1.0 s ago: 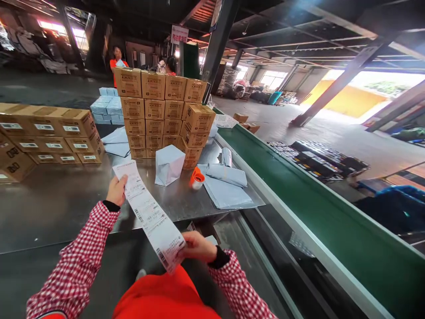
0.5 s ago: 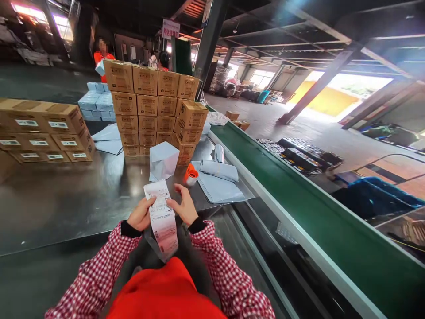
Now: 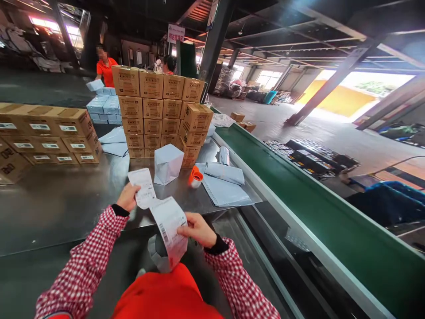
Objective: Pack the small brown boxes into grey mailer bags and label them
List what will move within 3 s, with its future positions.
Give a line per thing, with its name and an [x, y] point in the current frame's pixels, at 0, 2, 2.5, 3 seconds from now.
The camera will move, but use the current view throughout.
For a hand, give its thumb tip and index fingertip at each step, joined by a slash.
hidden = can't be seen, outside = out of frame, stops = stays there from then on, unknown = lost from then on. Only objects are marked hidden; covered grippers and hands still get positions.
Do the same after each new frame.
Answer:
strip of white shipping labels: [163, 217] [163, 187] [187, 193] [250, 210]
right hand: [175, 231]/[171, 226] [182, 214]/[177, 216] [208, 219]/[206, 231] [278, 243]/[269, 255]

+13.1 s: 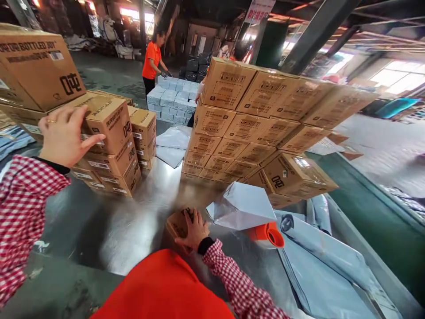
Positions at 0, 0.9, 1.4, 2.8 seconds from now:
small brown cardboard box: [179, 227] [186, 228] [191, 228] [160, 227]
small brown cardboard box: [103, 121] [99, 122] [108, 134] [186, 211]
left hand: [110, 133]/[86, 108] [94, 146]/[98, 118] [93, 154]/[106, 148] [150, 237]/[151, 219]

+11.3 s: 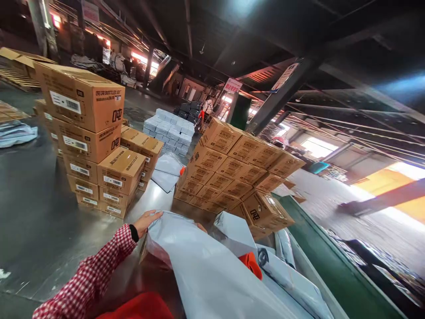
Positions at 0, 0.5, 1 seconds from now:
grey mailer bag: [206, 266] [205, 248] [205, 235]

